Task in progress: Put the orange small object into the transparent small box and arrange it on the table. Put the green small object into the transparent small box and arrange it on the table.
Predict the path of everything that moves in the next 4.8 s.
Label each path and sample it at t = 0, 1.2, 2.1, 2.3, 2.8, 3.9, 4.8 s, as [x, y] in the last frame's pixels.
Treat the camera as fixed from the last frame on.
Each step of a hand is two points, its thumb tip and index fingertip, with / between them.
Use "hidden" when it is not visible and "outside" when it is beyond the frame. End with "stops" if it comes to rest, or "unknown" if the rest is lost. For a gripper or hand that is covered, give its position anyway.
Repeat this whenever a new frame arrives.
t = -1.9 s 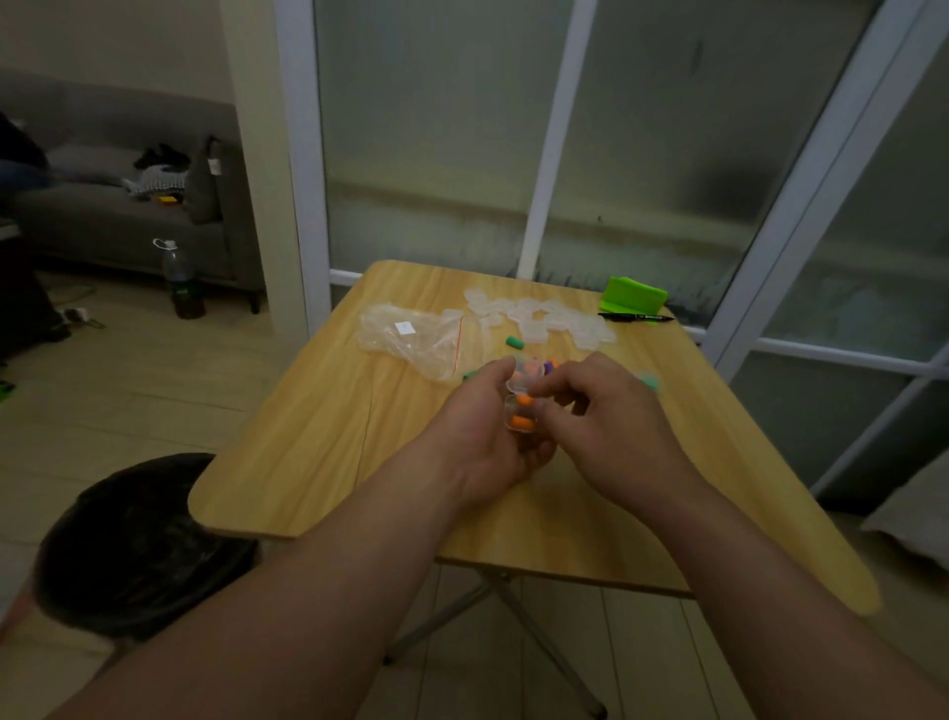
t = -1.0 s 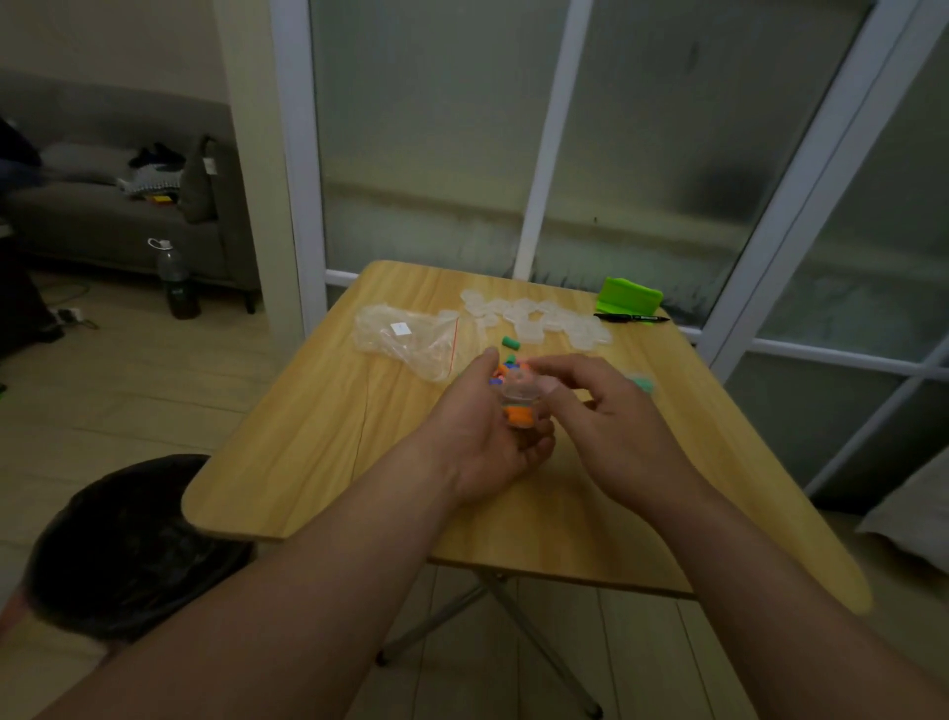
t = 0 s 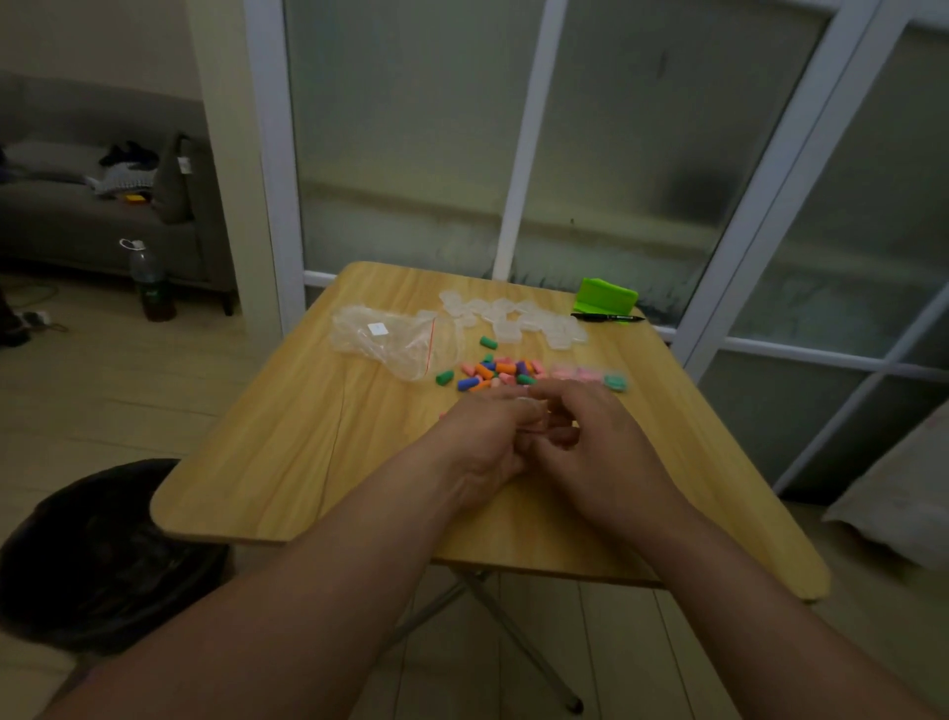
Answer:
small transparent box: [540, 429] [640, 386] hidden hidden hidden [642, 385] [642, 385]
small transparent box: [577, 334] [577, 334] [577, 334] [559, 335] [552, 327] [501, 403] [514, 398]
left hand: [544, 420]/[566, 402] [543, 340]/[546, 341] [428, 307]/[441, 307] [429, 306]/[439, 300] [442, 312]/[452, 305] [511, 406]/[509, 398] [527, 395]/[514, 383]
right hand: [523, 435]/[524, 389] [633, 384]/[648, 367] [570, 346]/[572, 322] [564, 349]/[562, 333] [544, 322]/[556, 323] [536, 407]/[502, 385] [532, 395]/[520, 404]

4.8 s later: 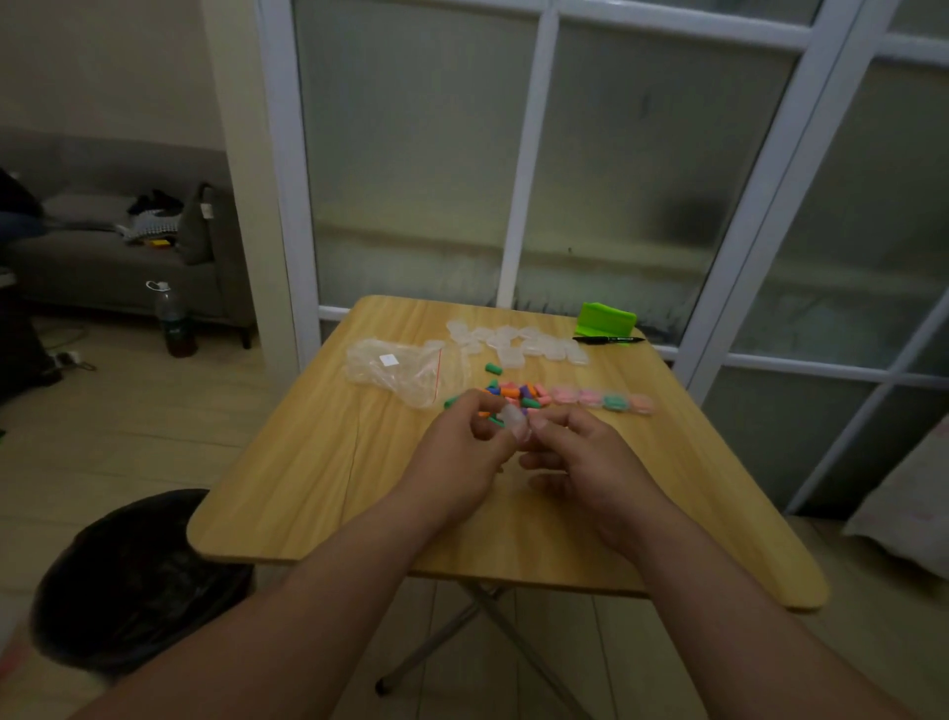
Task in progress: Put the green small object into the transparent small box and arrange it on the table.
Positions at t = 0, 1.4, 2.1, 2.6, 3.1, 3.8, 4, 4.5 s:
small transparent box: [515, 422] [528, 451] [527, 472] [465, 443] [458, 444] [494, 445] [498, 445] [488, 441]
green earplug: [497, 425] [497, 425] [497, 425] [497, 425] [497, 425] [523, 427] [502, 454] [488, 455]
left hand: [527, 419]/[515, 407] [517, 455]/[519, 436] [543, 477]/[563, 461] [462, 409]/[495, 425] [449, 411]/[484, 425] [488, 409]/[515, 417] [497, 409]/[522, 413] [490, 404]/[518, 415]
right hand: [532, 418]/[522, 427] [531, 441]/[531, 446] [526, 420]/[519, 433] [527, 416]/[522, 406] [523, 419]/[525, 417] [533, 430]/[530, 424] [513, 454]/[510, 447] [519, 432]/[507, 419]

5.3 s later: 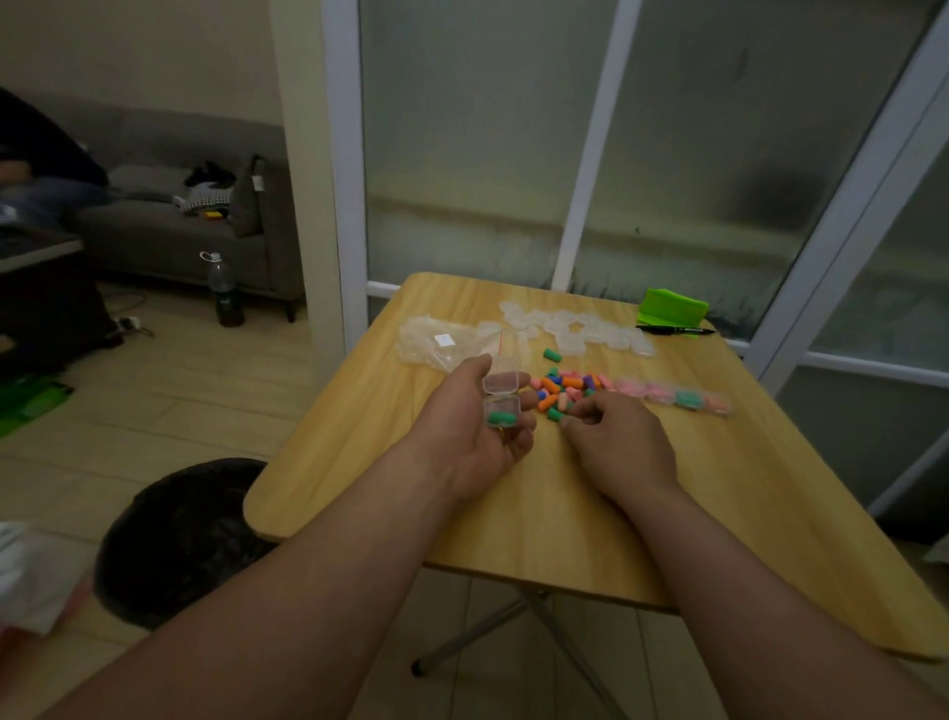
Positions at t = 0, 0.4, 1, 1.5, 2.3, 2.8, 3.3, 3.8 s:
small transparent box: [503, 405] [528, 417] [574, 441] [564, 435] [573, 437] [577, 443] [585, 446] [626, 421]
green earplug: [503, 419] [529, 431] [575, 456] [565, 453] [572, 455] hidden hidden hidden
green earplug: [555, 414] [596, 410] [572, 431] [564, 438] [570, 444] hidden hidden hidden
left hand: [490, 363]/[533, 383] [519, 372]/[561, 394] [574, 395]/[610, 407] [569, 391]/[600, 406] [562, 382]/[609, 408] [586, 434]/[610, 421] [586, 445]/[593, 424] [598, 411]/[610, 416]
right hand: [568, 415]/[569, 416] [600, 419]/[608, 415] [584, 429]/[576, 418] [578, 429]/[569, 419] [603, 412]/[578, 397] [568, 445]/[583, 409] [578, 453]/[593, 400] [621, 434]/[624, 401]

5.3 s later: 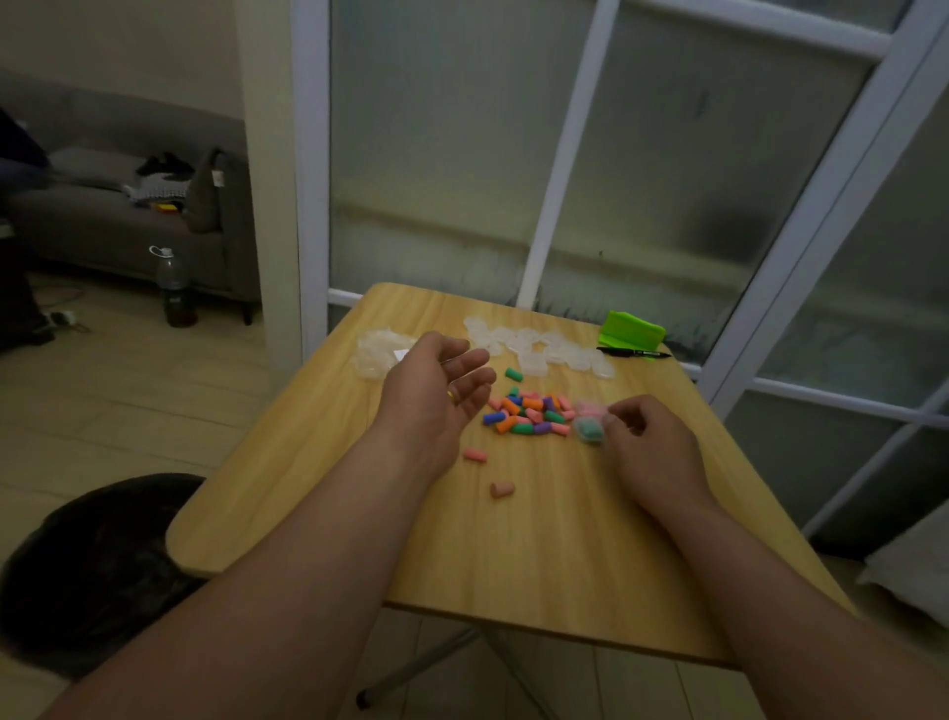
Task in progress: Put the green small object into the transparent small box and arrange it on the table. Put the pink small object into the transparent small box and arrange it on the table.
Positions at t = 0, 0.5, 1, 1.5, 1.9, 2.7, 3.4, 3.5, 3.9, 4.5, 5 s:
small transparent box: hidden hidden [557, 357] [557, 355] [563, 376] [549, 468] [575, 491] [574, 491] [559, 477] [536, 437] [440, 414]
left hand: [459, 352]/[473, 351] [468, 324]/[481, 326] [454, 322]/[470, 325] [467, 330]/[481, 334] [499, 366]/[510, 366] [559, 483]/[555, 445] [582, 514]/[587, 475] [578, 510]/[583, 473] [567, 494]/[567, 463] [533, 452]/[529, 425] [451, 365]/[483, 397]
right hand: [611, 415]/[610, 412] [553, 362]/[551, 352] [556, 363]/[552, 349] [555, 366]/[555, 344] [557, 385]/[558, 370] [560, 463]/[554, 457] [570, 482]/[577, 492] [564, 482]/[572, 489] [554, 471]/[564, 473] [553, 422]/[542, 419] [540, 388]/[520, 391]

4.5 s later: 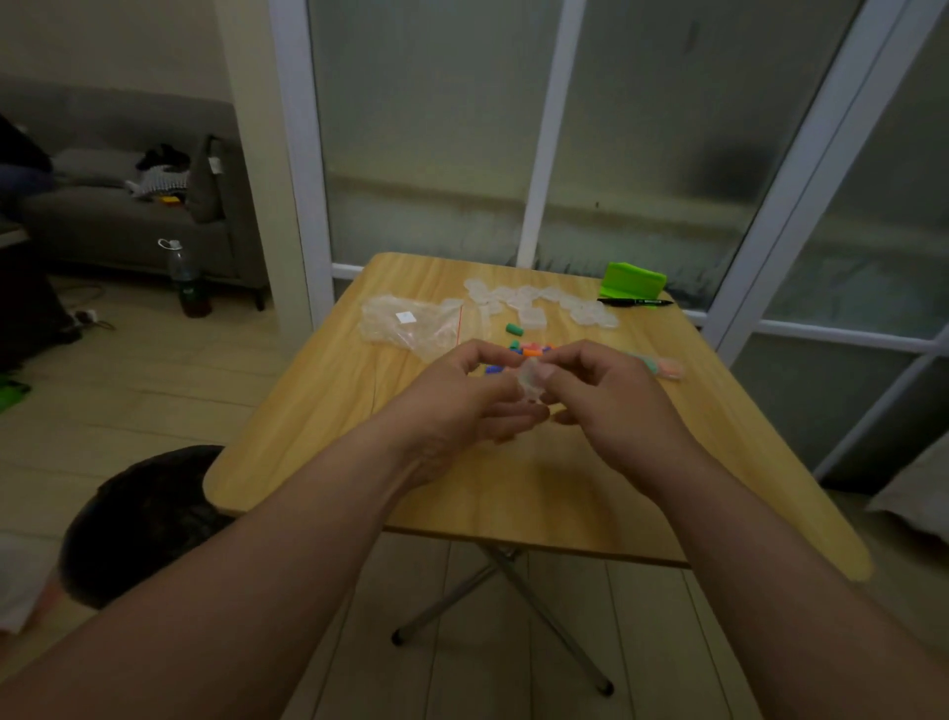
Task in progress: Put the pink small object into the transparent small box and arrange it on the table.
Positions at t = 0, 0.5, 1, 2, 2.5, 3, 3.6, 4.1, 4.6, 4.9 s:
small transparent box: [531, 379] [440, 365] [429, 365] [490, 382] [446, 364] [459, 357] [467, 358] [471, 366] [465, 370] [477, 371]
pink earplug: [479, 405] [479, 405] [475, 399] [485, 398] [447, 374] [461, 365] [468, 370] [472, 376] [465, 383] [478, 384]
left hand: [527, 392]/[525, 369] [447, 318]/[480, 347] [424, 321]/[459, 338] [479, 342]/[524, 360] [431, 322]/[474, 340] [443, 313]/[486, 332] [451, 317]/[493, 337] [458, 324]/[498, 344] [455, 328]/[497, 350] [465, 329]/[507, 352]
right hand: [546, 364]/[535, 362] [534, 335]/[516, 339] [480, 393]/[482, 403] [488, 398]/[493, 398] [602, 371]/[589, 363] [546, 363]/[541, 350] [537, 357]/[542, 365] [571, 377]/[570, 377] [563, 384]/[566, 383] [556, 373]/[557, 370]

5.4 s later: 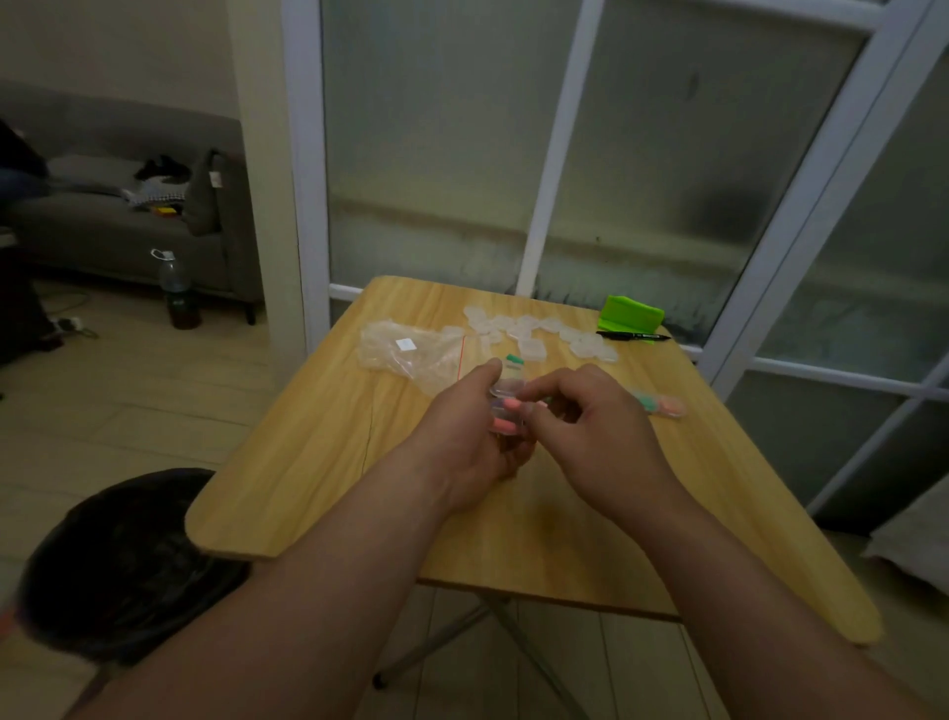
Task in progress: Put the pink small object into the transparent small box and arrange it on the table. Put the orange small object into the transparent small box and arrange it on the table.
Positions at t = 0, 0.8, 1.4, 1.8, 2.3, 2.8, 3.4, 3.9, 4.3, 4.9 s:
small transparent box: [506, 413] [510, 409] [522, 418] [557, 421] [637, 416] [625, 411] [622, 413] [619, 414] [619, 414] hidden
small transparent box: [607, 353] [607, 353] [607, 353] [607, 353] [607, 353] [607, 353] [607, 353] [607, 353] [579, 351] [556, 374]
left hand: [496, 365]/[536, 392] [500, 360]/[541, 390] [525, 410]/[553, 406] [558, 433]/[569, 403] [573, 383]/[586, 374] [508, 342]/[517, 340] [483, 330]/[495, 328] [479, 330]/[493, 318] [488, 334]/[503, 324] [549, 376]/[559, 341]
right hand: [520, 404]/[519, 398] [526, 390]/[526, 354] [512, 420]/[528, 379] [545, 432]/[574, 384] [631, 418]/[647, 411] [623, 414]/[634, 411] [594, 376]/[597, 366] [596, 349]/[581, 325] [578, 356]/[582, 345] [551, 362]/[549, 360]

